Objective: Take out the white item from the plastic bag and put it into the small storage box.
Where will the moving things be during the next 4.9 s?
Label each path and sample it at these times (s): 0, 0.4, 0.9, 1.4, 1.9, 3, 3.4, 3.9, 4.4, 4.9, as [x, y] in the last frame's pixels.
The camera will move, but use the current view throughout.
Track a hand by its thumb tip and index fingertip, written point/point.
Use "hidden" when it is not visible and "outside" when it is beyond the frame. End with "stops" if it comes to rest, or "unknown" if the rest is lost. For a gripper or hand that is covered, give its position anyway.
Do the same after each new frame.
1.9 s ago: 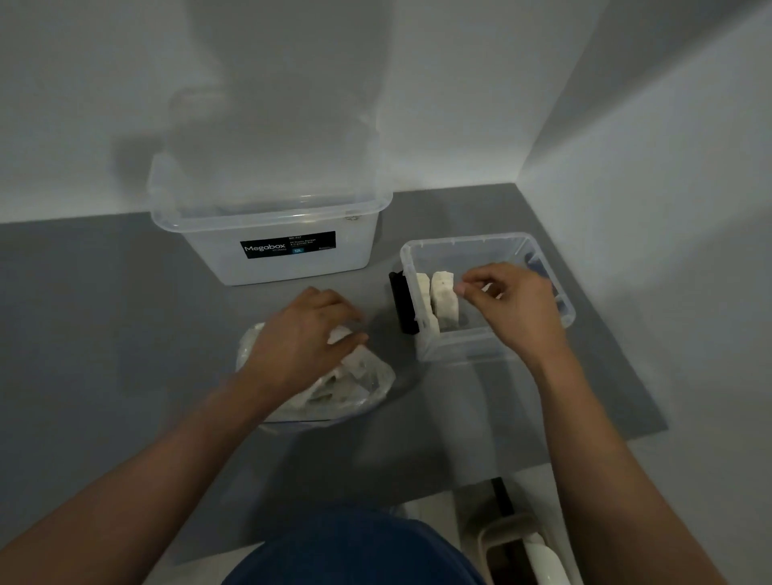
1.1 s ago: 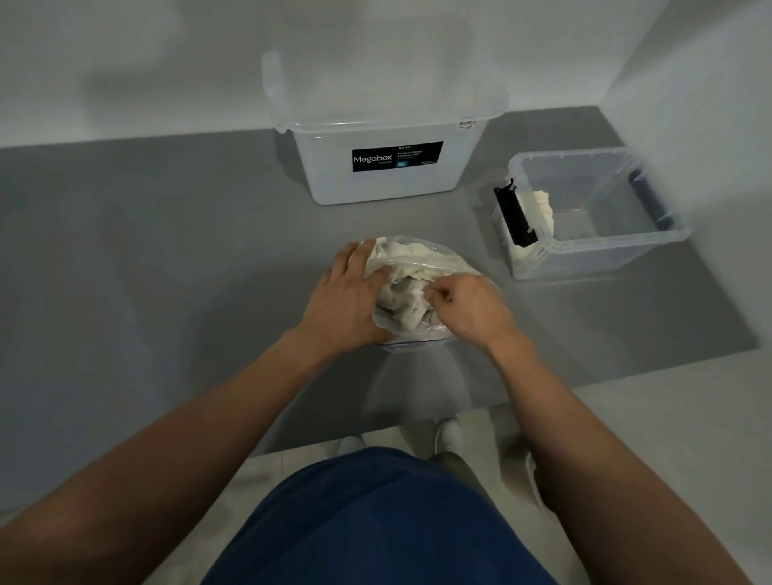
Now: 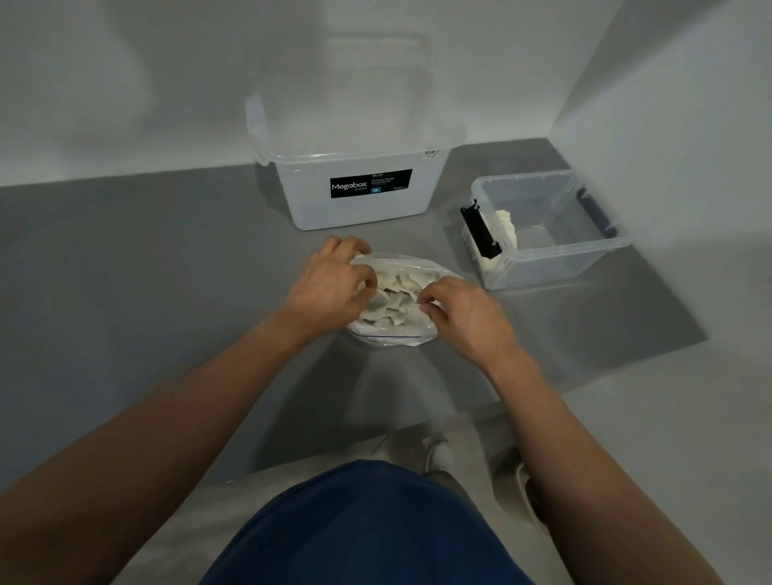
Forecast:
white sachet: hidden [398, 301] [419, 291] [431, 255] [476, 237] [517, 241] [518, 244] hidden hidden hidden
white sachet: hidden [390, 251] [407, 270] [422, 217] [478, 207] [484, 187] [501, 198] [540, 203] [525, 249] [516, 249]
left hand: [374, 288]/[370, 288] [374, 251]/[372, 250] [399, 277]/[404, 256] [421, 244]/[417, 240] [469, 193]/[470, 186] [472, 172]/[475, 174] [489, 186]/[488, 185] [547, 188]/[534, 176] [532, 247]/[495, 199] [530, 246]/[496, 197]
right hand: [426, 305]/[421, 302] [410, 292]/[407, 289] [429, 285]/[425, 283] [446, 242]/[445, 237] [488, 225]/[486, 221] [518, 237]/[516, 237] [530, 216]/[525, 217] [549, 188]/[540, 187] [532, 243]/[524, 241] [526, 243]/[523, 242]

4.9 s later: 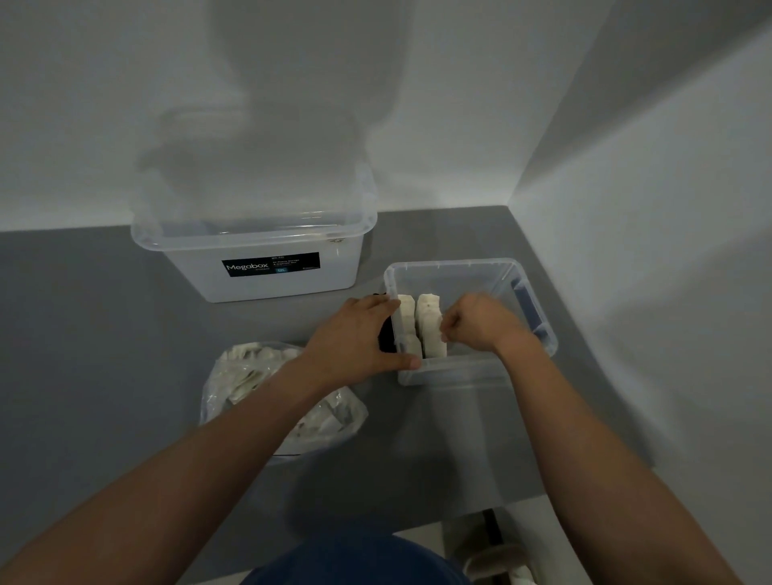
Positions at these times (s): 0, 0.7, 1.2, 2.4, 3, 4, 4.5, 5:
clear plastic bag of white sachets: [285, 400] [284, 407] [289, 393] [271, 389] [278, 394] stops
white sachet: hidden hidden hidden hidden [264, 381] [251, 365] [307, 359] [435, 337]
white sachet: hidden hidden hidden hidden [236, 354] [213, 363] [279, 349] [342, 309]
left hand: [421, 361]/[400, 294] [261, 401]/[254, 387] [221, 427]/[236, 368] [223, 406]/[221, 346] [229, 355]/[238, 346] [243, 384]/[245, 365] [298, 371]/[299, 356] [339, 320]/[342, 306]
right hand: [446, 338]/[444, 336] [303, 401]/[298, 392] [306, 418]/[305, 388] [283, 377]/[284, 368] [272, 378]/[272, 350] [266, 367]/[261, 358] [322, 346]/[319, 341] [447, 330]/[445, 327]

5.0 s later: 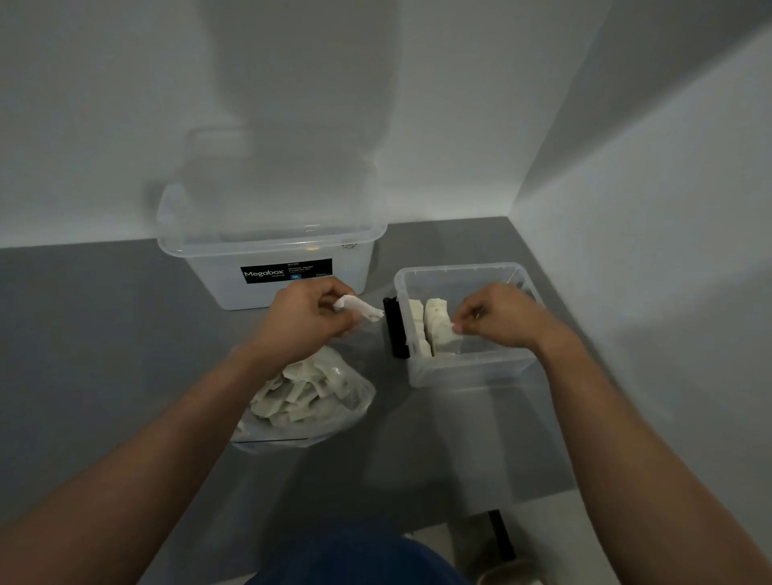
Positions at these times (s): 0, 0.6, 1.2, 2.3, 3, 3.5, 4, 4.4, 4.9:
clear plastic bag of white sachets: [302, 398] [302, 398] [302, 398] [302, 398] [302, 398] [302, 398] [302, 398] [284, 394] [296, 395]
white sachet: [359, 308] [384, 298] [426, 288] [474, 309] [460, 310] stops
left hand: [356, 318]/[359, 305] [382, 312]/[377, 305] [421, 298]/[421, 291] [435, 354]/[415, 291] [435, 356]/[413, 290] [434, 356]/[411, 291] [362, 328]/[361, 299] [253, 385]/[243, 374] [221, 429]/[236, 389]
right hand: [457, 329]/[455, 326] [447, 324]/[444, 318] [432, 308]/[435, 299] [481, 292]/[473, 298] [464, 297]/[460, 299] [469, 295]/[478, 294] [438, 295]/[446, 286] [286, 381]/[281, 369] [259, 415]/[260, 404]

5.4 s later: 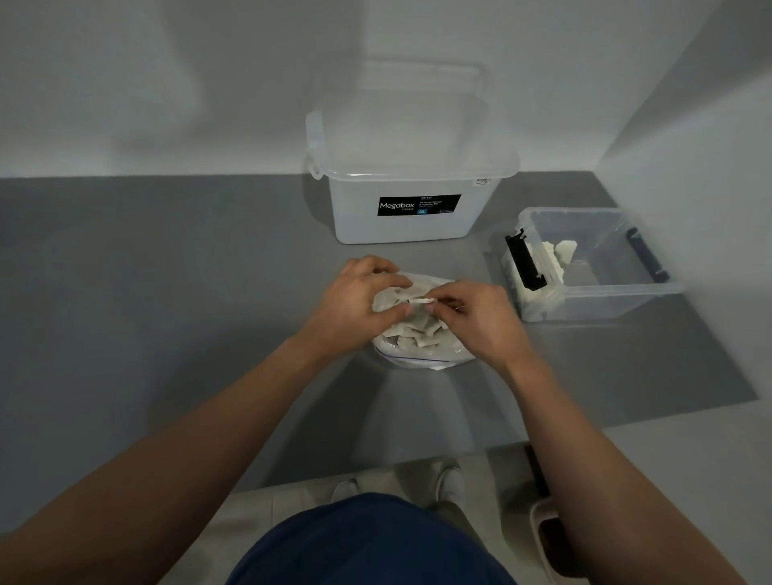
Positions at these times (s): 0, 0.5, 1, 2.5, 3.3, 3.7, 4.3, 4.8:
clear plastic bag of white sachets: [420, 323] [433, 315] stops
white sachet: hidden [400, 283] [405, 277] [560, 224] [554, 230] [587, 237] [604, 233] [577, 255]
white sachet: hidden hidden hidden [621, 224] [568, 255] stops
left hand: [415, 307]/[407, 286] [395, 288]/[390, 287] [393, 279]/[393, 280] [546, 230]/[540, 233] [543, 241]/[542, 236] [571, 244]/[568, 242] [578, 282]/[547, 236] [578, 280]/[545, 234]
right hand: [429, 305]/[423, 300] [426, 315]/[423, 317] [424, 294]/[425, 305] [635, 218]/[630, 219] [579, 246]/[579, 248] [631, 202]/[623, 188] [618, 224]/[609, 233] [581, 245]/[575, 251]

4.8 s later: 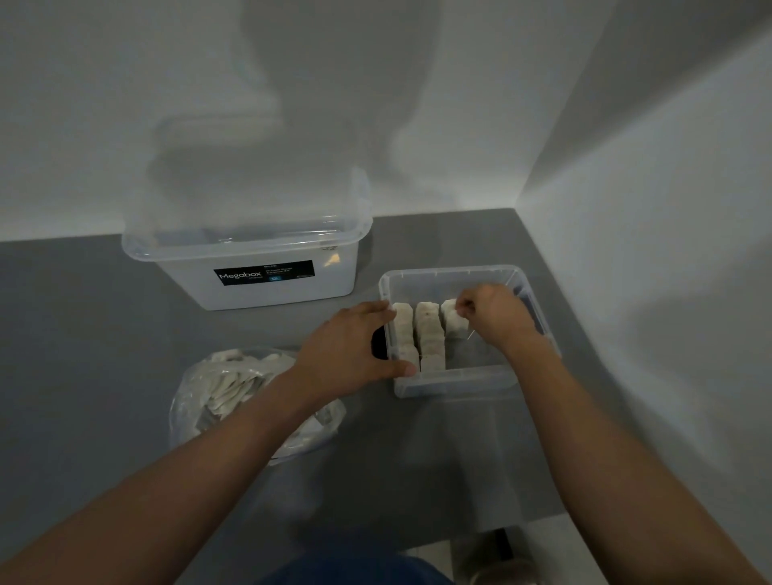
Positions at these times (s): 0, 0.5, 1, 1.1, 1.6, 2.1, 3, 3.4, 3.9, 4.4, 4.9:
white sachet: [456, 318] [460, 328] [463, 327] [460, 331] [458, 323] [446, 329] [418, 346] stops
white sachet: hidden hidden hidden hidden hidden hidden hidden hidden [232, 403] [221, 416] [229, 403]
white sachet: hidden hidden hidden hidden hidden hidden hidden hidden [218, 412] [204, 403] [195, 397]
left hand: [414, 368]/[395, 306] [414, 366]/[397, 306] [414, 368]/[397, 307] [413, 368]/[396, 307] [413, 365]/[396, 306] [269, 375]/[268, 352] [218, 449]/[232, 378] [220, 450]/[230, 384] [221, 437]/[227, 390] [212, 411]/[222, 397] [205, 412]/[207, 406]
right hand: [463, 307]/[459, 312] [485, 303]/[475, 305] [472, 325]/[467, 312] [469, 320]/[465, 318] [464, 312]/[468, 303] [411, 335]/[418, 329] [268, 424]/[273, 403] [260, 414]/[273, 406] [255, 411]/[251, 402] [227, 416]/[234, 391] [253, 391]/[236, 385]

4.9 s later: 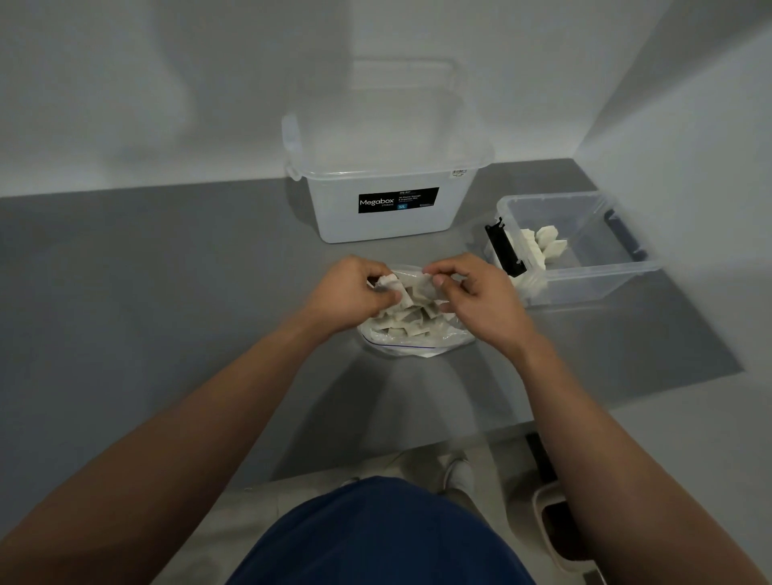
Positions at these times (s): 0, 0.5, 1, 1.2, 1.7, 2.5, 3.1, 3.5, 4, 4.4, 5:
white sachet: [421, 287] [429, 283] [429, 262] [430, 266] [527, 230] [572, 244] [553, 247] [596, 227] hidden hidden hidden
white sachet: [388, 285] [402, 281] [399, 279] [402, 275] [465, 236] [551, 193] [549, 211] [564, 218] [583, 227] [558, 254] [576, 244]
left hand: [398, 297]/[398, 293] [413, 294]/[406, 294] [418, 288]/[418, 282] [420, 286]/[419, 280] [467, 251]/[466, 226] [555, 205]/[553, 194] [557, 224]/[550, 217] [565, 230]/[556, 230] [580, 259]/[553, 235] [559, 272]/[543, 257] [557, 268]/[547, 247]
right hand: [439, 277]/[425, 272] [417, 287]/[411, 266] [416, 262]/[419, 244] [439, 256]/[435, 255] [540, 225]/[541, 224] [591, 238]/[587, 245] [560, 243]/[558, 242] [629, 178]/[620, 175] [602, 212]/[596, 212] [566, 249]/[567, 251] [596, 222]/[604, 210]

